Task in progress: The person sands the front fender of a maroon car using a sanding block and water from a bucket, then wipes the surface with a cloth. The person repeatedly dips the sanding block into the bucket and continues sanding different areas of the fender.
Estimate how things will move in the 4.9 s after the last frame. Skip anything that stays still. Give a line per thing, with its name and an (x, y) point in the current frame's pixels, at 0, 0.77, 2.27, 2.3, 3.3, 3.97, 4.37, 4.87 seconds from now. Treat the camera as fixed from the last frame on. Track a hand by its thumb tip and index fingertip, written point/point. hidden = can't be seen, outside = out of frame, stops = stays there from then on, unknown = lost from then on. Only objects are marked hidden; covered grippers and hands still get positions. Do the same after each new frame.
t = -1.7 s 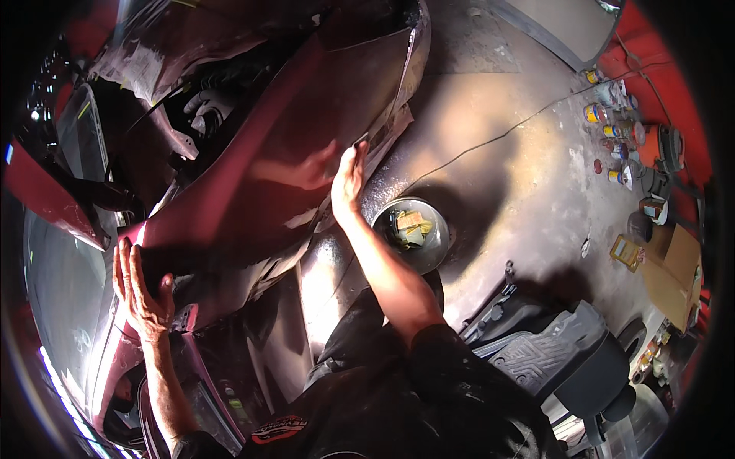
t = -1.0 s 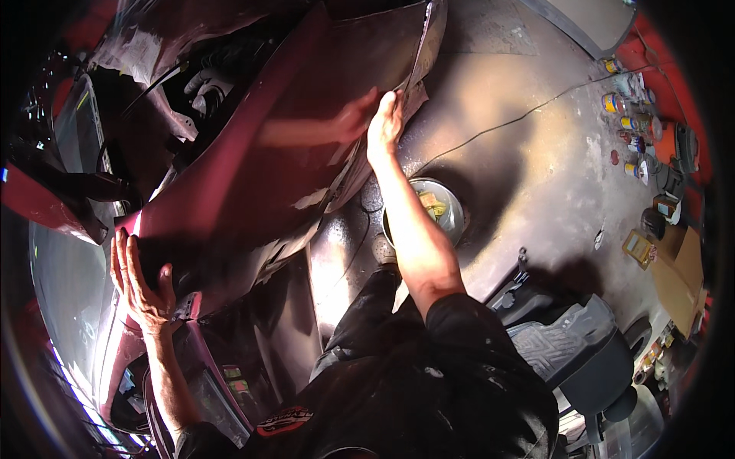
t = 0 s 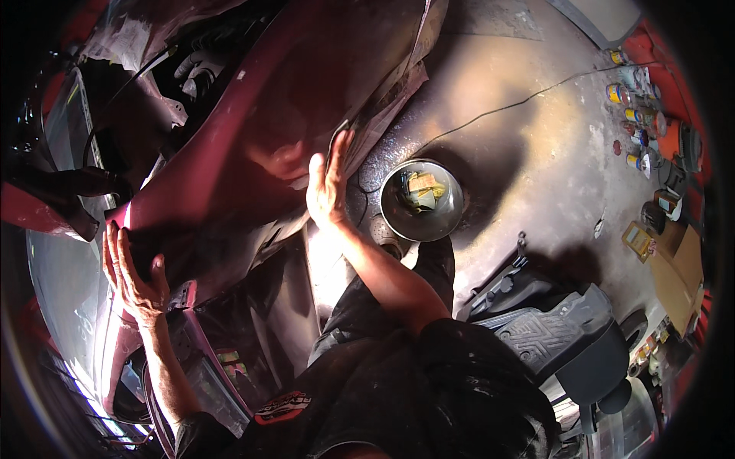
grey-green sanding block: (342, 135) (329, 117) (228, 150) (233, 138) (130, 263) (151, 242) (140, 241) (214, 273)
left hand: (155, 251)/(119, 227) (156, 250)/(119, 225) (155, 239)/(126, 220) (156, 240)/(126, 222) (184, 354)/(166, 355) (205, 348)/(192, 346) (236, 290)/(208, 278) (263, 308)/(240, 300)
right hand: (315, 156)/(347, 131) (301, 145)/(339, 111) (235, 187)/(221, 142) (240, 176)/(225, 132) (154, 283)/(129, 259) (171, 266)/(149, 231) (155, 261)/(139, 227) (237, 279)/(212, 277)

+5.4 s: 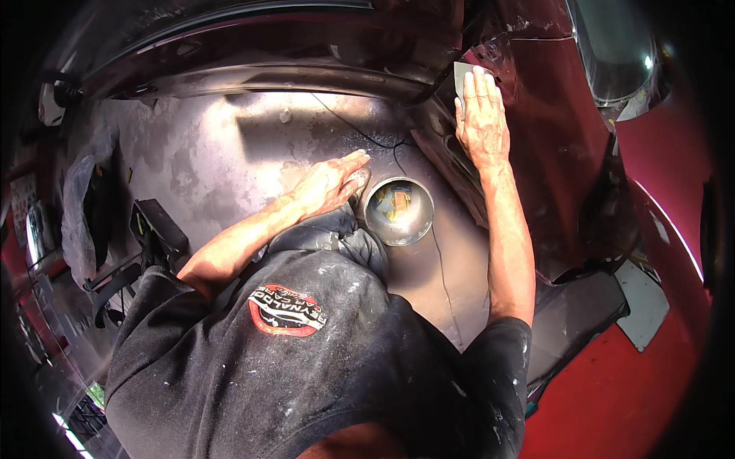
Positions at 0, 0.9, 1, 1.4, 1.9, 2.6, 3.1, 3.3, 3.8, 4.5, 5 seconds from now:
grey-green sanding block: (470, 80) (458, 169) (456, 197) (442, 131) (458, 113) (438, 114) (441, 140) (453, 147) (462, 158) (409, 116) (405, 109)
left hand: (357, 181)/(365, 155) (448, 169)/(440, 141) (449, 192)/(456, 173) (438, 128)/(438, 117) (486, 121)/(455, 105) (441, 115)/(427, 107) (451, 140)/(440, 137) (459, 148)/(452, 145) (469, 161)/(459, 152) (411, 113)/(418, 114) (405, 109)/(409, 107)
right hand: (457, 100)/(469, 74) (461, 171)/(450, 156) (461, 200)/(448, 187) (540, 167)/(543, 146) (538, 164)/(544, 125) (542, 175)/(549, 129) (549, 181)/(563, 138) (549, 180)/(563, 137) (545, 176)/(553, 129) (542, 170)/(556, 130) (538, 171)/(556, 138)

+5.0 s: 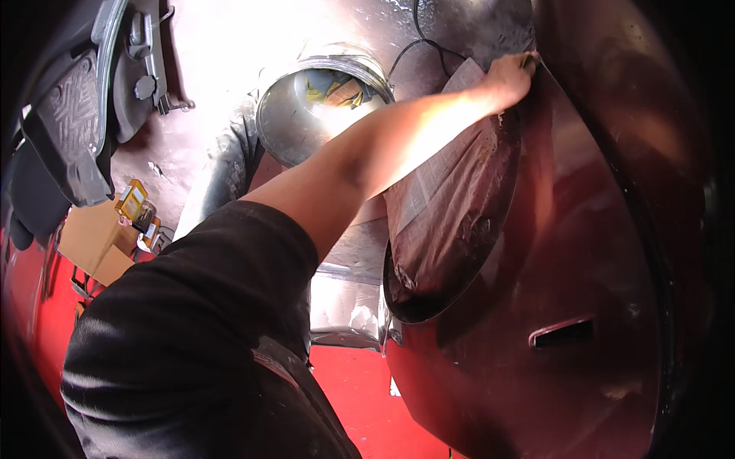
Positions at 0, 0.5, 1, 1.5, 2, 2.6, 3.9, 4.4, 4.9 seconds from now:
grey-green sanding block: (529, 62) (526, 38) (525, 45) (529, 79) (522, 95) (585, 293) (523, 208) (537, 122) (527, 91)
left hand: (535, 67)/(533, 68) (531, 46)/(534, 51) (532, 58)/(531, 59) (534, 93)/(532, 76) (531, 111)/(526, 93) (570, 285)/(623, 282) (503, 252)/(522, 211) (537, 136)/(539, 115) (533, 84)/(535, 72)
right hand: outside (512, 458)/outside (513, 457)/outside (509, 458)/outside (512, 458)/outside outside outside outside (507, 402)/(544, 415)

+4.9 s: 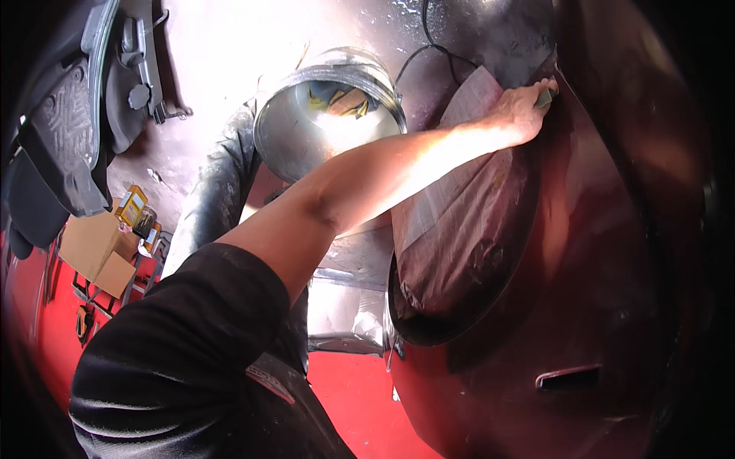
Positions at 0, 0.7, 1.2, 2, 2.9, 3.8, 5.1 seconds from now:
grey-green sanding block: (544, 98) (535, 61) (530, 43) (531, 61) hidden (324, 142) (285, 212)
yellow-green cloth: (340, 102) (340, 102) (340, 102) (340, 102) (340, 102) (340, 102) (330, 191)
left hand: (550, 91)/(551, 76) (541, 61)/(547, 55) (535, 61)/(541, 53) (528, 63)/(522, 60) (325, 121)/(325, 119) (323, 149)/(318, 134) (295, 201)/(298, 196)
right hand: (512, 433)/(547, 445) (509, 408)/(545, 415) (507, 403)/(542, 406) (486, 391)/(520, 392) (451, 357)/(482, 354) (426, 364)/(452, 363) (354, 159)/(348, 157)

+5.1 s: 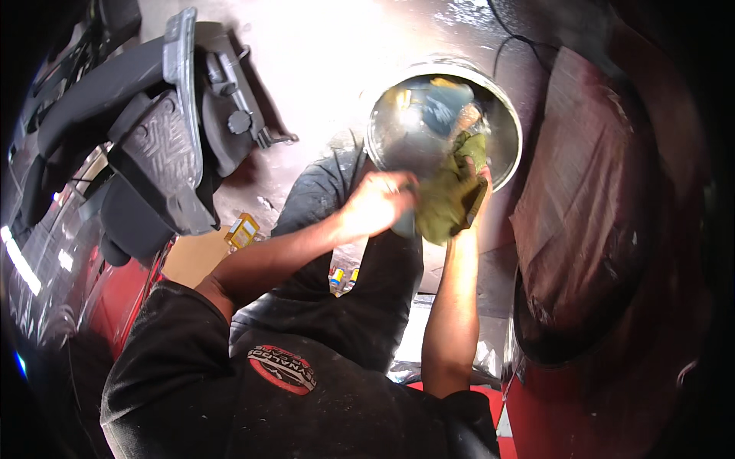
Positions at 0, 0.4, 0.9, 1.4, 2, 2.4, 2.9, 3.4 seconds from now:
grey-green sanding block: (404, 213) (382, 167) (395, 164) (322, 180) (295, 142) (275, 165) hidden hidden
yellow-green cloth: (450, 193) (496, 199) hidden hidden hidden hidden hidden hidden
left hand: (415, 200)/(417, 196) (390, 145)/(390, 140) (408, 156)/(406, 145) (328, 148)/(338, 141) (308, 109)/(320, 100) (285, 142)/(292, 126) (231, 153)/(237, 136) (234, 125)/(239, 107)
right hand: (470, 161)/(462, 160) (469, 227)/(477, 222) unknown

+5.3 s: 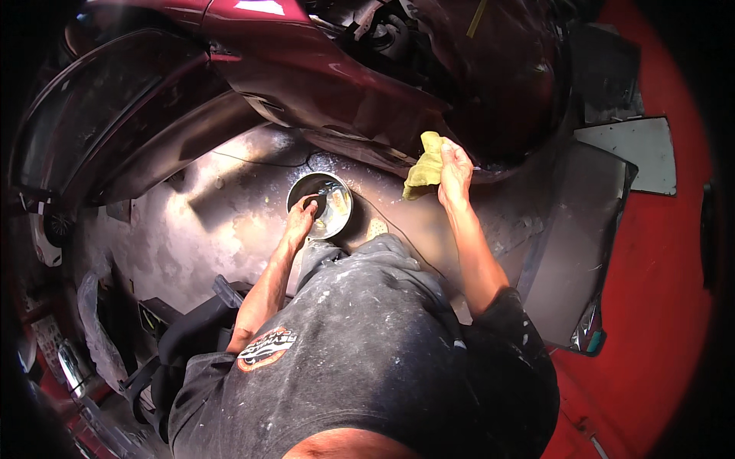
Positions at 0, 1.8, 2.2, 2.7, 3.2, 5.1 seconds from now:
grey-green sanding block: (315, 207) (382, 83) (415, 92) (402, 81) (426, 109) (406, 138)
yellow-green cloth: (426, 166) (372, 304) (373, 300) (349, 277) (349, 277) (345, 288)
left hand: (315, 203)/(318, 198) (358, 99)/(385, 92) (393, 101)/(421, 97) (375, 92)/(404, 90) (398, 118)/(424, 120) (374, 134)/(390, 140)
right hand: (444, 143)/(441, 135) (386, 315)/(389, 318) (384, 302)/(387, 304) (360, 283)/(362, 284) (358, 285)/(360, 286) (346, 291)/(347, 293)

